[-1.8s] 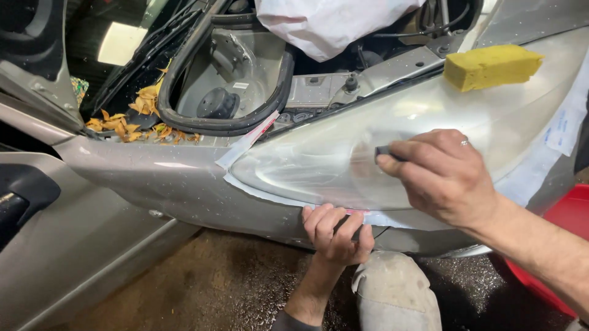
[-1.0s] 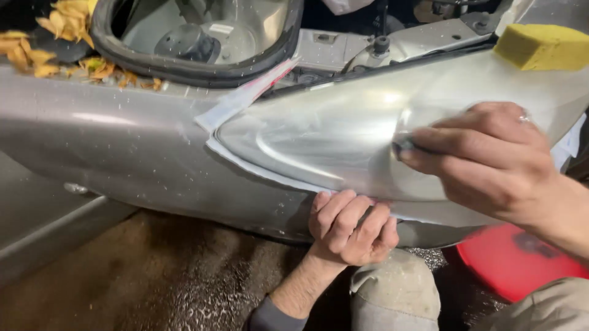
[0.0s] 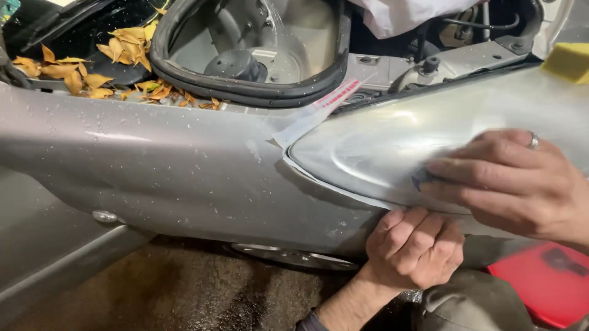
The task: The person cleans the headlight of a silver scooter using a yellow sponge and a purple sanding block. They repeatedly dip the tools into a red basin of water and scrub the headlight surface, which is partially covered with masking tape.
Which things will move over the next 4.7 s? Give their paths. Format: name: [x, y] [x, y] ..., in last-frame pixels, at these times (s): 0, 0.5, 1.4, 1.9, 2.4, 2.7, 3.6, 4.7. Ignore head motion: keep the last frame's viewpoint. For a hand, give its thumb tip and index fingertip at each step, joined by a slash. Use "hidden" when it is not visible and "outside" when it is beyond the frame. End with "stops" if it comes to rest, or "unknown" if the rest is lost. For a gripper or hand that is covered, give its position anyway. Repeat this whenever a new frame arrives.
small purple sanding block: [422, 178] [494, 136] hidden hidden hidden hidden hidden hidden
dark grey sandpaper piece: [422, 178] [499, 135] hidden hidden hidden hidden hidden hidden
left hand: [454, 235]/[454, 224] [482, 252]/[469, 228] [578, 180]/[579, 183] [586, 208]/[557, 206] outside [518, 240]/[502, 227] outside/[584, 217] outside
right hand: [448, 200]/[413, 183] [511, 145]/[503, 155] [569, 298]/[542, 277] [559, 298]/[537, 284] outside outside [580, 218]/[574, 208] outside

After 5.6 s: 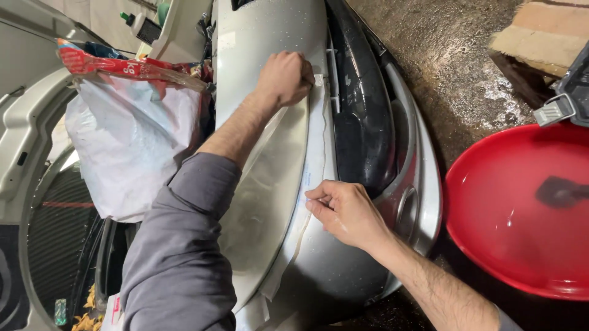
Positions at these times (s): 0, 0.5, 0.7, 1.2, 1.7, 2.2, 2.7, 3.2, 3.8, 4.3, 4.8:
small purple sanding block: hidden hidden hidden hidden hidden [238, 236] [271, 262] [307, 290] [365, 289] [363, 300] hidden
dark grey sandpaper piece: hidden hidden hidden hidden [261, 199] [238, 237] [267, 190] [316, 307] [383, 304] [390, 306] [391, 318]
left hand: [305, 79]/[312, 84] [306, 93]/[308, 91] [295, 127]/[297, 124] [292, 107]/[302, 114] [258, 193]/[250, 198] [230, 230]/[227, 246] [270, 177]/[271, 181] [271, 321]/[284, 306] [360, 302]/[366, 279] [366, 302]/[383, 302] [384, 301]/[393, 317]
right hand: [309, 204]/[308, 201] [311, 204]/[307, 197] [314, 208]/[308, 202] [309, 205]/[308, 202] [318, 205]/[315, 199] [321, 203]/[318, 196] [314, 201]/[312, 195] [352, 318]/[330, 280] [402, 292]/[410, 294] [403, 308]/[412, 307] [395, 319]/[407, 322]

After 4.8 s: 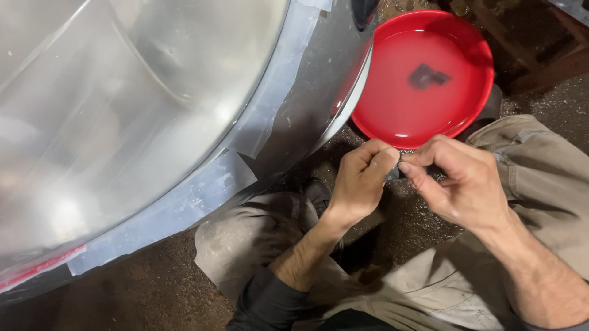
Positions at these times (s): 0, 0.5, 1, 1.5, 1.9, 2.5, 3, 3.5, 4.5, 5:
small purple sanding block: hidden hidden hidden [380, 158] [387, 148] [398, 148] [399, 150] [401, 150] [398, 155] [405, 174]
dark grey sandpaper piece: [396, 169] [411, 177] [414, 161] [412, 157] [404, 157] [409, 152] [410, 154] [412, 156] [410, 162] [406, 180]
left hand: [394, 153]/[395, 168] [370, 149]/[368, 159] [385, 154]/[384, 156] [382, 152]/[397, 124] [388, 152]/[385, 135] [396, 156]/[394, 132] [395, 156]/[393, 134] [398, 158]/[395, 138] [395, 166]/[395, 143] [394, 180]/[399, 154]
right hand: [405, 168]/[413, 169] [411, 187]/[407, 172] [413, 163]/[428, 150] [413, 159]/[423, 139] [408, 158]/[418, 138] [415, 151]/[431, 144] [416, 153]/[430, 147] [418, 156]/[431, 147] [417, 164]/[417, 143] [422, 167]/[411, 154]

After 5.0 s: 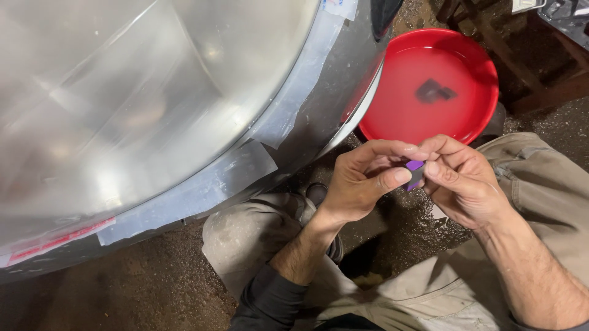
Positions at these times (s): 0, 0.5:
small purple sanding block: [414, 172] [420, 197]
dark grey sandpaper piece: [415, 177] [420, 200]
left hand: [405, 176]/[410, 152] [409, 185]/[426, 177]
right hand: [430, 168]/[420, 155] [431, 199]/[418, 189]

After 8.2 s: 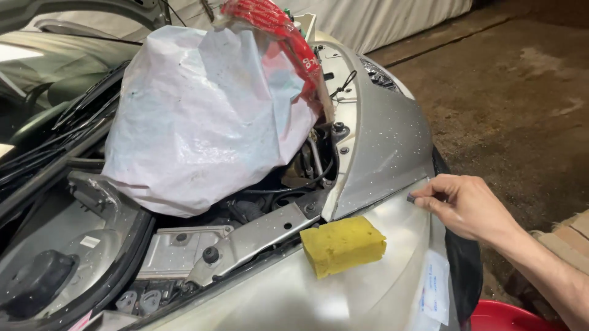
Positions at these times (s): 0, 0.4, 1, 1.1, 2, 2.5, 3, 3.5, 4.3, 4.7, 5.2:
yellow sponge: [342, 246] [342, 246] hidden hidden outside outside outside outside outside [305, 330] outside
small purple sanding block: [411, 198] hidden hidden hidden hidden hidden hidden hidden outside [357, 298] outside
dark grey sandpaper piece: [411, 198] [399, 191] [429, 192] [456, 199] [400, 187] [378, 201] [334, 223] hidden hidden [360, 296] outside
right hand: [417, 201]/[413, 201] [406, 192]/[411, 199] [434, 193]/[432, 193] [462, 202]/[460, 200] [407, 191]/[406, 193] [387, 206]/[385, 204] [345, 231]/[349, 230] [199, 324]/[201, 319] outside [371, 311]/[369, 310] outside

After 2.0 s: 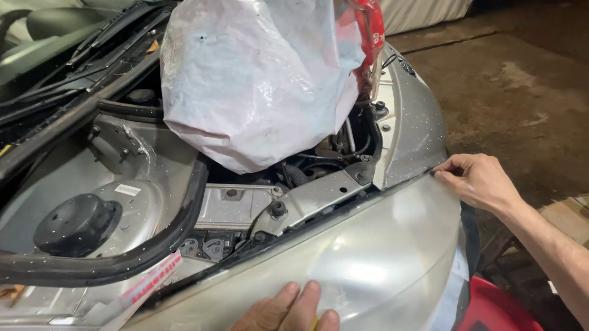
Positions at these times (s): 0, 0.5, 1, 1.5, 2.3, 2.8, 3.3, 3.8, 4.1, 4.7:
yellow sponge: [316, 324] [284, 314] outside [228, 277] [382, 278] [433, 274] [460, 329] outside outside outside
small purple sanding block: hidden hidden hidden hidden [373, 281] [442, 256] outside outside hidden hidden
dark grey sandpaper piece: [433, 172] [417, 182] [387, 197] hidden hidden [445, 254] outside outside outside outside
left hand: [338, 326]/[332, 306] [334, 316]/[325, 317] outside/[296, 305] [241, 289]/[239, 244] [358, 291]/[353, 223] [413, 282]/[403, 237] [501, 251]/[493, 254] outside outside outside/[574, 270]
right hand: [441, 175]/[437, 178] [427, 186]/[423, 185] [400, 204]/[400, 204] [288, 275]/[289, 271] [379, 300]/[378, 302] [454, 267]/[450, 266] outside outside outside outside

